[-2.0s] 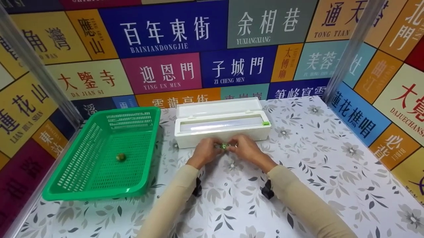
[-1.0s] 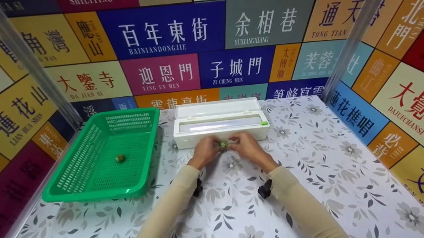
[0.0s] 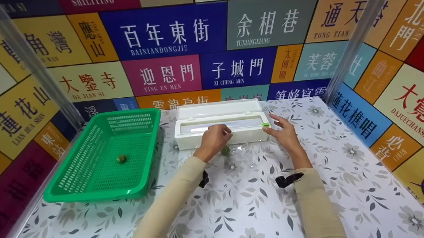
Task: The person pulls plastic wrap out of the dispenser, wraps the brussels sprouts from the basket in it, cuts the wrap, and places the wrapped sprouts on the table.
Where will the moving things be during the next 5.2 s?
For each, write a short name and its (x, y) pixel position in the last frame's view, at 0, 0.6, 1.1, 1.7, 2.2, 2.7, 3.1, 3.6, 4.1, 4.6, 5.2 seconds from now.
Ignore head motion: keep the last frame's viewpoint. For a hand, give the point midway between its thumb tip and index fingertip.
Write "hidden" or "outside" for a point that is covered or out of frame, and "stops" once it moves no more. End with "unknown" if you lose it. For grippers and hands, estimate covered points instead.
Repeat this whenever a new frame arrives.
green cutter slider: (266, 124) (266, 124) (266, 124) (265, 124) (263, 125) (250, 126) (237, 127) (221, 129) (200, 132) (195, 132) (183, 133)
left hand: (236, 131) (256, 120) (266, 120) (266, 121) (263, 122) (251, 123) (239, 123) (223, 125) (203, 127) (198, 128) (185, 130)

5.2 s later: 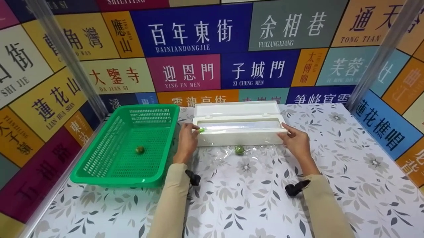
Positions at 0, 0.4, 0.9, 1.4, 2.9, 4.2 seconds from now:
sheet of clear plastic wrap: (239, 151) (239, 151) (239, 151) (243, 144) (246, 144) (242, 147)
left hand: (202, 127) (196, 128) (197, 127) (213, 131) (214, 133) (218, 152)
right hand: (284, 125) (284, 125) (284, 125) (282, 126) (284, 128) (280, 146)

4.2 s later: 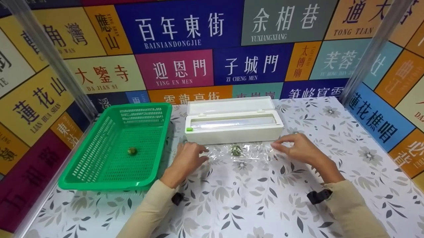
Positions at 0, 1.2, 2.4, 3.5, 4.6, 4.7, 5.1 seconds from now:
green brussels sprout: (236, 151) (235, 149) (237, 151) (235, 153) (238, 161) stops
left hand: (213, 151) (235, 145) (243, 160) (237, 149) (241, 156) stops
right hand: (276, 142) (242, 147) (243, 148) (247, 154) (243, 151) stops

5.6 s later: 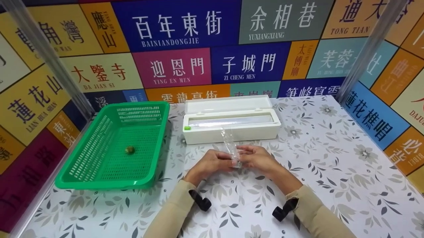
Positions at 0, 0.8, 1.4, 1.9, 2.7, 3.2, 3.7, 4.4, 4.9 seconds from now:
sheet of clear plastic wrap: (233, 152) (233, 158) (234, 160) (234, 161) (235, 162) (233, 163) stops
right hand: (241, 150) (242, 154) (243, 157) (242, 155) (239, 154) (235, 155) (234, 158) (235, 157) (236, 155)

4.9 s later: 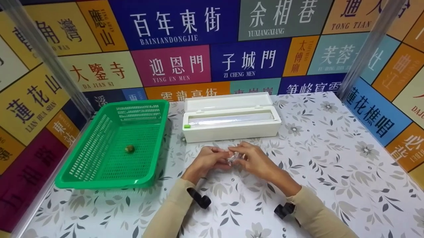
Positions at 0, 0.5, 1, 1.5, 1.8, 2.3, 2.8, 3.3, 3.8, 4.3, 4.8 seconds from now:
left hand: (234, 152) (237, 156) (237, 160) (235, 157) (237, 160) (236, 159) (233, 153) stops

